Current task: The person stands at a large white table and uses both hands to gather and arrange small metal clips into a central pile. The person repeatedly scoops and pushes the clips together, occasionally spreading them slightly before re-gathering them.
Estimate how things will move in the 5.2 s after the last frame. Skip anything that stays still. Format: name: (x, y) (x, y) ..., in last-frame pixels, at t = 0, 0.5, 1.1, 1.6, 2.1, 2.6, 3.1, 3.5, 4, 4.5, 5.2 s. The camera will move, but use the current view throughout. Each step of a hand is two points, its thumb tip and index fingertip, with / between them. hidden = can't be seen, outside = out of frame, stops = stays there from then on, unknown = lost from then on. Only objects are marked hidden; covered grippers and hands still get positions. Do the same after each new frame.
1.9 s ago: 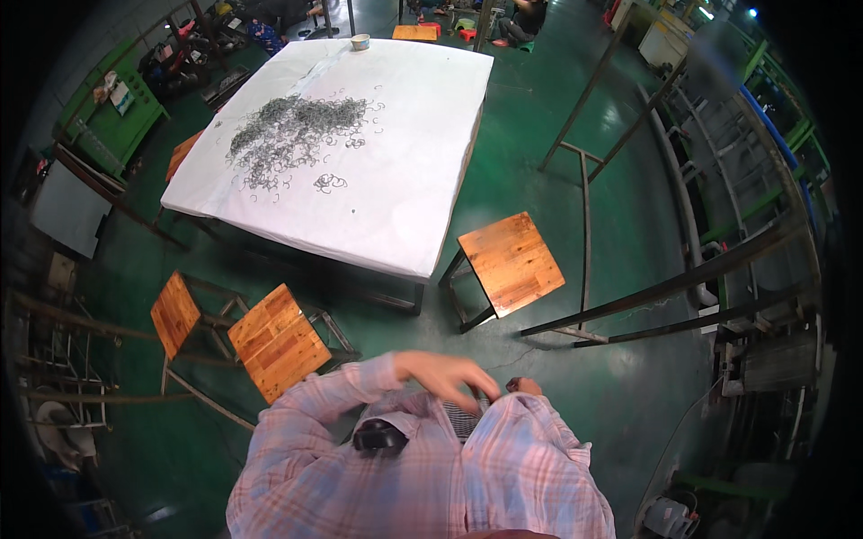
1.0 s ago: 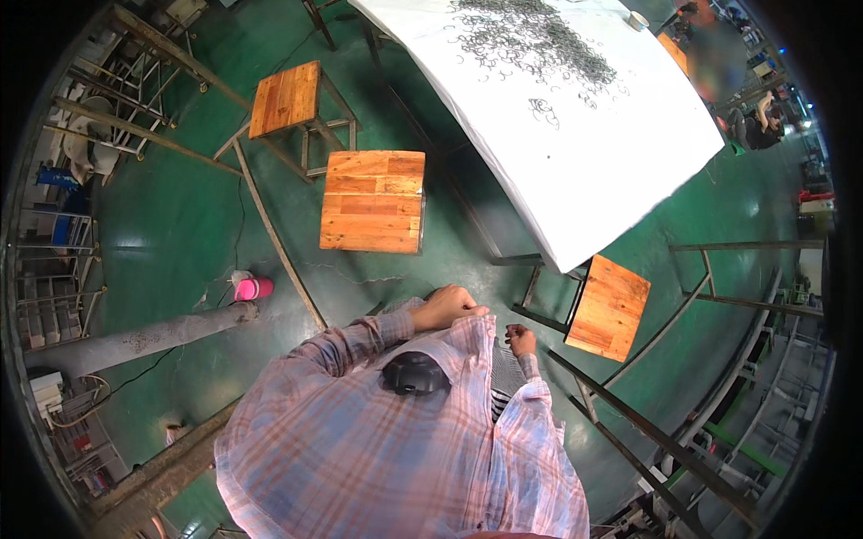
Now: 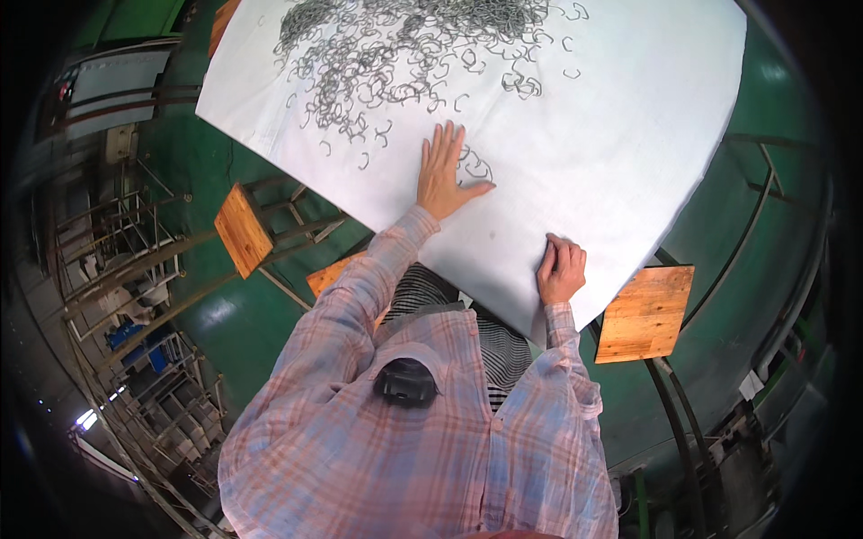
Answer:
small bunch of metal clips: (472, 164) (474, 173) (476, 184) stops
loose pile of metal clips: (348, 108) (348, 108) (342, 92) (330, 115) (335, 119) (342, 124) (337, 120) (337, 120) (342, 114) (344, 119) (346, 131)
left hand: (487, 184)/(465, 131) (481, 214)/(502, 203) (393, 81)/(389, 55) (364, 101)/(364, 77) (363, 114)/(361, 85) (390, 94)/(393, 86) (448, 151)/(452, 147) (393, 190)/(403, 186) (322, 124)/(338, 119) (332, 131)/(346, 125) (332, 143)/(347, 146)
right hand: (553, 243)/(552, 235) (560, 254)/(561, 245) (569, 241)/(590, 234) (552, 238)/(572, 229) (552, 236)/(571, 229) (550, 244)/(568, 236) (547, 243)/(565, 236) (545, 241)/(561, 235) (554, 245)/(570, 237) stops

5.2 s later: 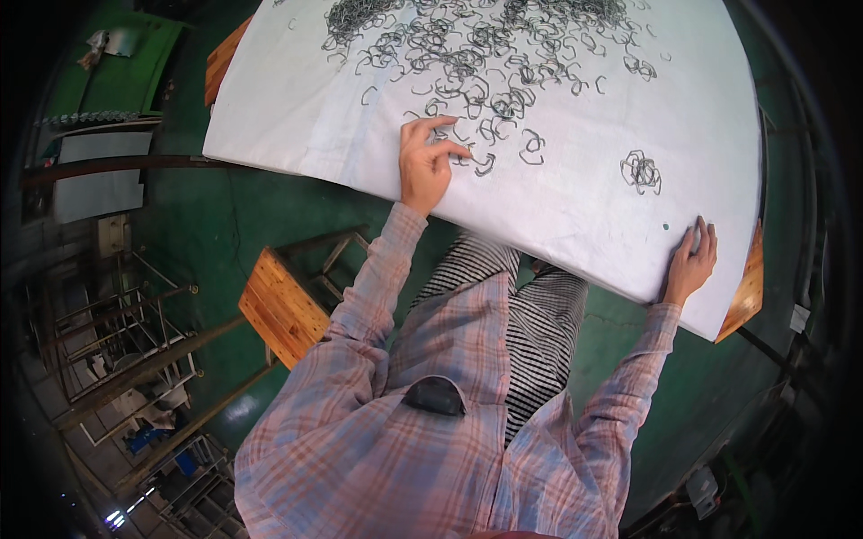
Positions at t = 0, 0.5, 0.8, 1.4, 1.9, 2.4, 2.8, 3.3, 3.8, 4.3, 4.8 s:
straightened metal clip: hidden hidden hidden hidden hidden hidden hidden (356, 85) (300, 98) stops
left hand: (440, 150)/(465, 150) (506, 127)/(504, 114) (469, 112)/(465, 116) (430, 72)/(446, 91) (435, 57)/(452, 73) (405, 54)/(427, 66) (453, 65)/(450, 63) (370, 81)/(367, 74) (394, 68)/(374, 50) (494, 117)/(495, 107) (464, 32)/(459, 28)

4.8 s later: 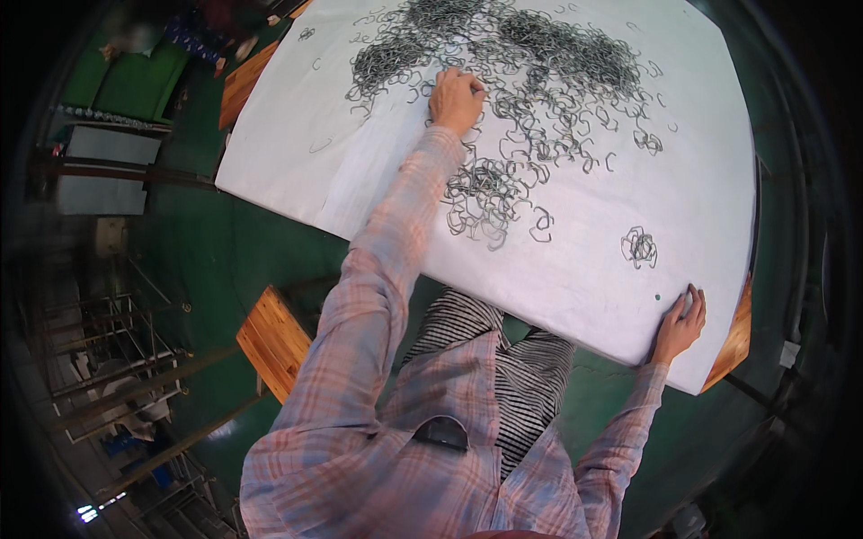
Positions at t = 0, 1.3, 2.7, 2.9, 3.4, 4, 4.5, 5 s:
loose pile of metal clips: (488, 195) (491, 201) (524, 205) stops
left hand: (486, 96)/(481, 91) (526, 175)/(516, 169) (538, 56)/(534, 55) (532, 45)/(536, 49) (532, 123)/(529, 105) (537, 95)/(537, 91) (576, 140)/(574, 140) (600, 192)/(605, 183)

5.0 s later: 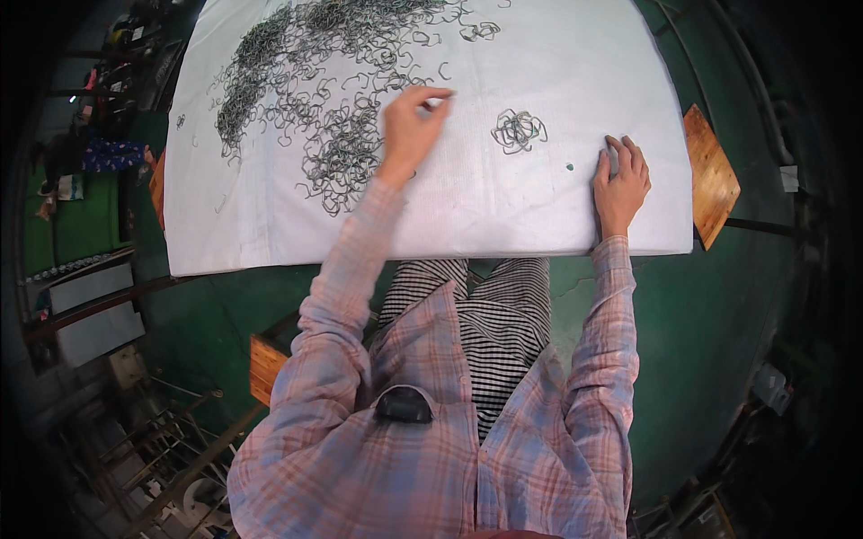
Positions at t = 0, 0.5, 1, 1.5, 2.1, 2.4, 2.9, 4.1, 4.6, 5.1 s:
loose pile of metal clips: (345, 156) (345, 166) (330, 164) (347, 162) (347, 162) (347, 162) (347, 162) (347, 162) (351, 164) (365, 158)
left hand: (445, 104)/(446, 93) (357, 143)/(362, 122) (418, 152)/(418, 140) (346, 108)/(338, 106) (345, 96)/(342, 98) (462, 115)/(458, 113) (343, 113)/(344, 105) (287, 140)/(286, 123) (294, 141)/(291, 123) (296, 139)/(290, 120)
right hand: (606, 155)/(611, 140) (610, 153)/(615, 137) (612, 151)/(616, 135) (609, 153)/(614, 138) (606, 153)/(611, 138) (608, 155)/(613, 139) (604, 154)/(610, 139) (423, 144)/(410, 116) (363, 121)/(361, 107) (412, 65)/(408, 66)

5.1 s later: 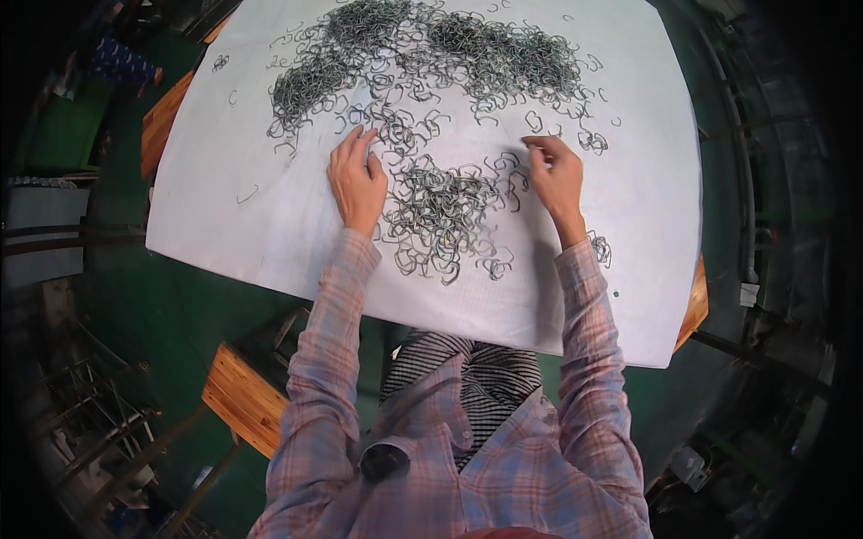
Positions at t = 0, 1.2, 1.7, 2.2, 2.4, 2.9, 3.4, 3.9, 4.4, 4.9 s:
left hand: (370, 157)/(373, 133) (461, 176)/(463, 163) (473, 126)/(468, 120) (456, 157)/(457, 149) (444, 150)/(448, 137) (448, 154)/(449, 149) (454, 148)/(457, 143) (462, 153)/(467, 141) (379, 124)/(385, 109) (387, 103)/(384, 99)
right hand: (529, 146)/(521, 141) (516, 152)/(515, 142) (514, 151)/(514, 138) (491, 155)/(494, 148) (484, 161)/(483, 149) (514, 148)/(513, 144) (488, 157)/(488, 141) (483, 162)/(488, 158) (499, 154)/(502, 154) (659, 248)/(655, 245)

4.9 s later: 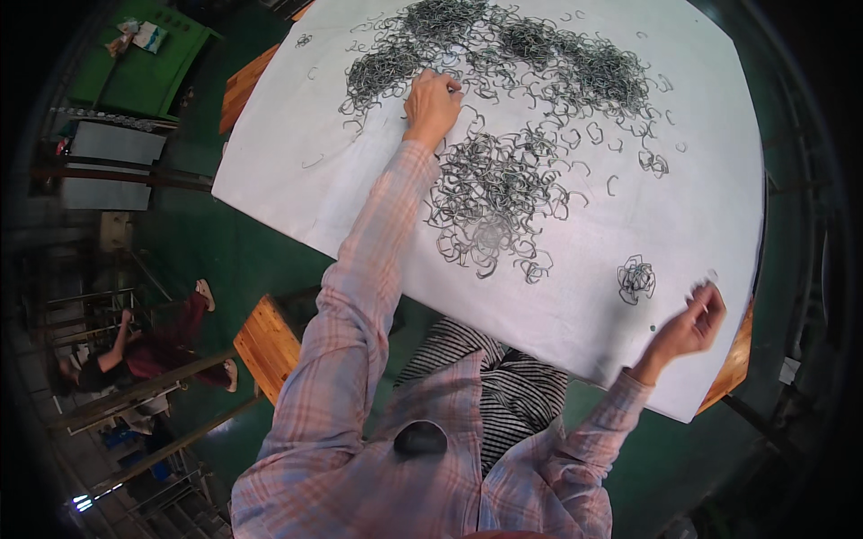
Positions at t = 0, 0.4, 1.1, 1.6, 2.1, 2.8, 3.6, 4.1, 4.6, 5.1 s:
loose pile of metal clips: (496, 195) (492, 199) (490, 184) (495, 193) (485, 194) (486, 194) (477, 208) (479, 206) (477, 200) (470, 196)
single curved metal clip: (711, 278) (700, 342) (699, 328) stops
left hand: (458, 97)/(456, 93) (544, 170)/(547, 166) (487, 239)/(498, 225) (476, 189)/(483, 161) (425, 188)/(428, 177) (424, 195)/(438, 189) (523, 180)/(539, 171) (571, 123)/(581, 99) (575, 192)/(585, 184) (612, 187)/(611, 156)
right hand: (704, 287)/(701, 284) (696, 348)/(697, 347) stops

